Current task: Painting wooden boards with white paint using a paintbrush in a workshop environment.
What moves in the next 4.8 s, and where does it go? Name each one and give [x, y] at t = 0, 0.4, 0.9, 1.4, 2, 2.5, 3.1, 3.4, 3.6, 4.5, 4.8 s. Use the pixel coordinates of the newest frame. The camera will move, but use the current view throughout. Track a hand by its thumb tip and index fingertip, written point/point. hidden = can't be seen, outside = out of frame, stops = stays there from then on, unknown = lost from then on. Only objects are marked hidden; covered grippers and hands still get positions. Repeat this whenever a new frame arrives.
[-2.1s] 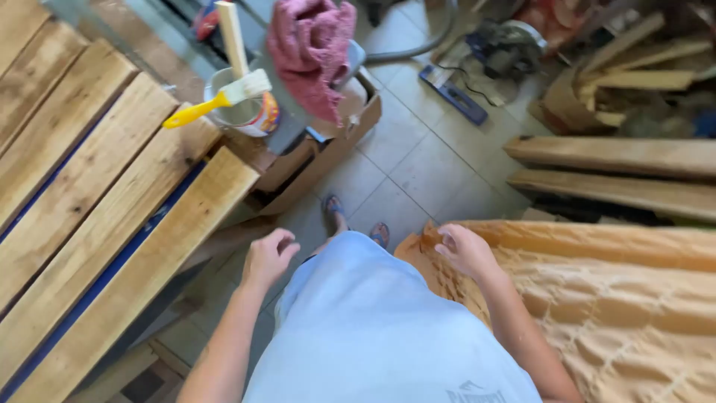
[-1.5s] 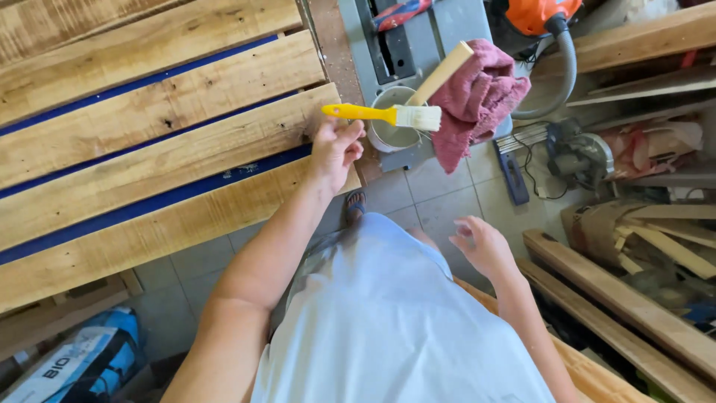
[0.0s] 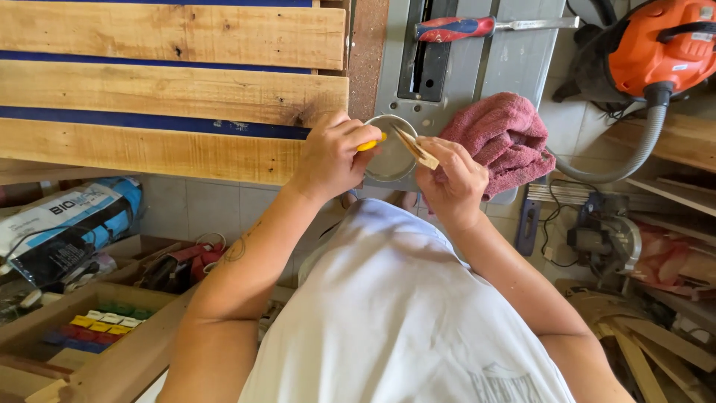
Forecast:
yellow-handled paintbrush: [378, 140] [360, 146] [360, 143] [364, 141] [373, 148] [372, 143] [309, 147] [289, 141] [257, 154] [212, 180] [280, 182]
wooden stir stick: [414, 147] [415, 145] [406, 144] [399, 149] [425, 134] stops
left hand: [382, 144]/[383, 140] [361, 152]/[366, 148] [361, 151]/[365, 143] [365, 149]/[369, 142] [378, 146]/[378, 145] [378, 142]/[374, 142] [300, 138]/[295, 140] [268, 133]/[266, 135] [234, 145]/[234, 148] [212, 177]/[208, 179] [284, 188]/[279, 189]
right hand: [423, 156]/[420, 148] [428, 152]/[425, 145] [419, 154]/[413, 145] [415, 152]/[405, 148] [442, 137]/[455, 130] [429, 139]/[451, 123] [373, 181]/[409, 123] [378, 188]/[415, 129] [384, 202]/[433, 149] [334, 199]/[339, 143] [329, 196]/[334, 139]

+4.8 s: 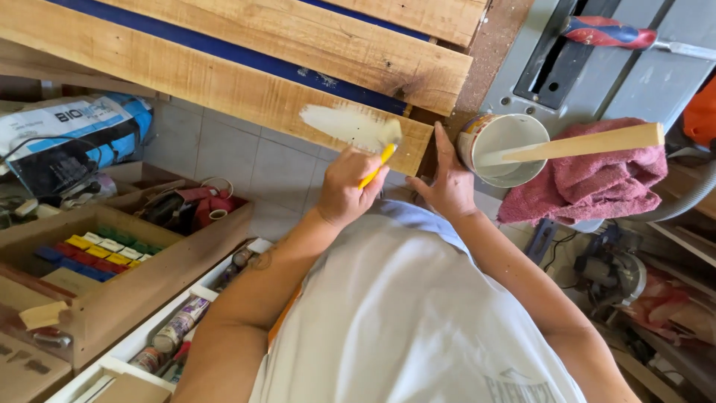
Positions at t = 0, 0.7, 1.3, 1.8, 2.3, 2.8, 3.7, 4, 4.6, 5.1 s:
yellow-handled paintbrush: [383, 158] [510, 150] [447, 137] [304, 138] [298, 145] [194, 114] [371, 156] [262, 113] [302, 117] [306, 139]
left hand: [386, 166]/[381, 166] [521, 148]/[517, 145] [439, 126]/[431, 125] [282, 132]/[279, 136] [312, 157]/[306, 160] [204, 114]/[198, 114] [381, 168]/[375, 163] [266, 115]/[259, 111] [304, 116]/[299, 117] [306, 141]/[304, 146]
right hand: [407, 180]/[440, 123] [402, 172]/[426, 155] [403, 183]/[436, 143] [411, 182]/[439, 121] stops

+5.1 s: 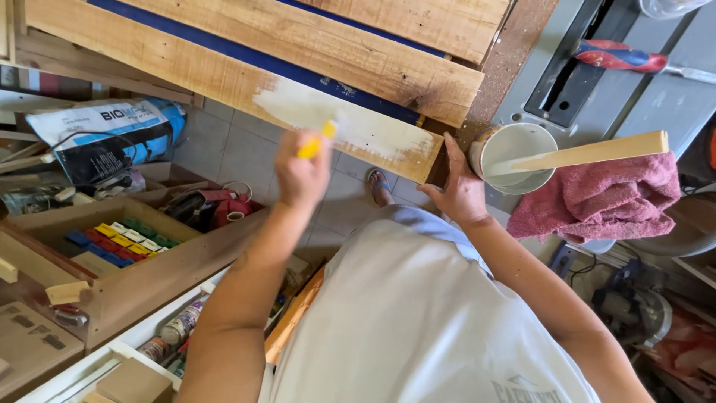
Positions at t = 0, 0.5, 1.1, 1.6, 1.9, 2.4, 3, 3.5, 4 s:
yellow-handled paintbrush: [322, 135] [253, 128] [267, 134] [362, 175] [214, 117] [259, 103] [386, 137] [433, 143] [521, 146]
left hand: [322, 137]/[320, 141] [247, 131]/[244, 132] [268, 135]/[261, 133] [362, 183]/[357, 180] [207, 117]/[202, 116] [259, 103]/[253, 102] [387, 134]/[382, 135] [432, 139]/[426, 136] [525, 150]/[524, 144]
right hand: [417, 188]/[449, 132] [417, 186]/[450, 128] [414, 187]/[446, 129] [413, 186]/[446, 128] [415, 187]/[448, 129] [418, 187]/[450, 129] [419, 188]/[455, 126] [415, 187]/[443, 158] [416, 186]/[449, 145]

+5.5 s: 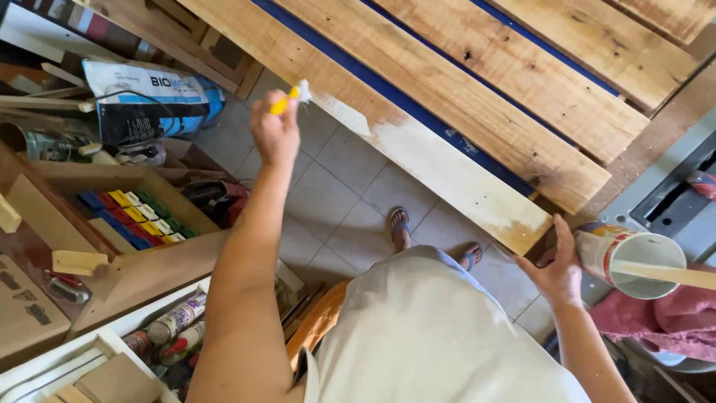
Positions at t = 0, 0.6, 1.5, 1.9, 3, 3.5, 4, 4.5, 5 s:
yellow-handled paintbrush: [291, 96] [277, 76] [395, 143] [301, 52] [359, 101] [403, 188] [406, 172] [650, 264] [637, 258]
left hand: [294, 99]/[287, 97] [276, 75]/[271, 74] [397, 139]/[398, 141] [299, 47]/[297, 49] [352, 101]/[357, 93] [402, 196]/[398, 195] [406, 183]/[403, 185] [647, 271]/[645, 264] [640, 259]/[651, 257]
right hand: [514, 257]/[562, 211] [513, 258]/[557, 218] [512, 259]/[556, 219] [511, 258]/[555, 220] [513, 257]/[556, 219] [511, 258]/[555, 217] [508, 257]/[552, 219] [509, 251]/[554, 219] [500, 250]/[542, 224]

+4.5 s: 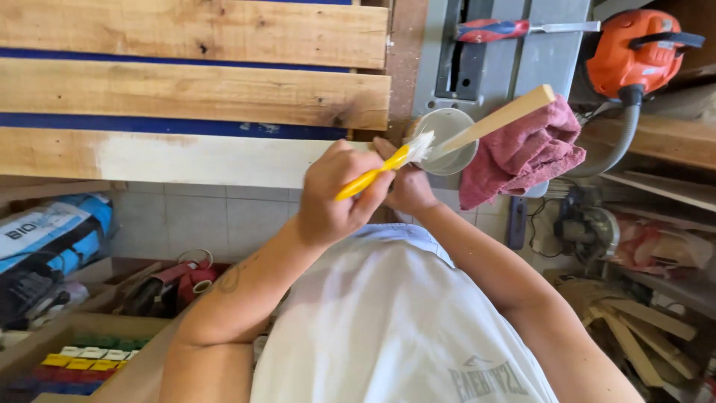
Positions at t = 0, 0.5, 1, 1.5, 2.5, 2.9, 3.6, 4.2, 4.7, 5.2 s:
yellow-handled paintbrush: [387, 166] [437, 141] [388, 140] [345, 151] outside [80, 201] [53, 181] [126, 167] [149, 166] [120, 156]
left hand: [389, 172]/[384, 168] [441, 140]/[446, 132] [373, 133]/[371, 134] [313, 154]/[309, 153] outside [74, 202]/[79, 201] [45, 177]/[48, 178] [113, 166]/[121, 168] [154, 162]/[161, 163] [125, 164]/[138, 161]

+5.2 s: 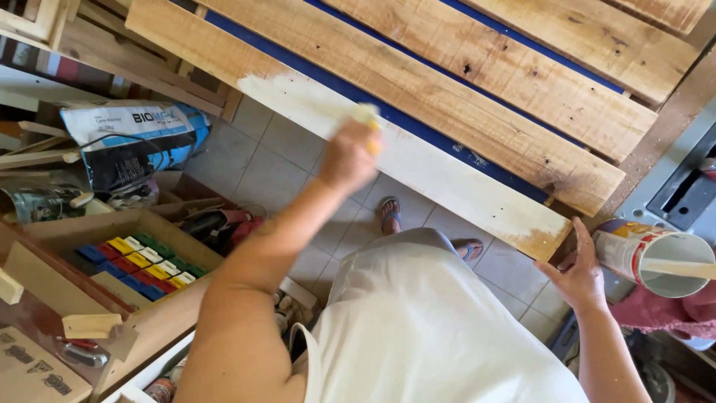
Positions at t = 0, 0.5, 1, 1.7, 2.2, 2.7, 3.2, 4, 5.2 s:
yellow-handled paintbrush: [370, 128] [343, 120] [338, 148] [344, 165] [318, 149] [334, 144] [241, 80] [335, 123] outside
left hand: [370, 136]/[380, 138] [344, 119]/[346, 126] [341, 155]/[341, 150] [349, 174]/[347, 181] [312, 147]/[311, 148] [333, 144]/[332, 144] [243, 84]/[245, 79] [343, 135]/[338, 129] outside
right hand: [538, 265]/[578, 220] [537, 266]/[577, 222] [536, 265]/[575, 222] [537, 267]/[576, 222] [538, 267]/[577, 221] [541, 267]/[585, 222] [542, 267]/[587, 223] [538, 261]/[581, 221] [551, 267]/[597, 229]

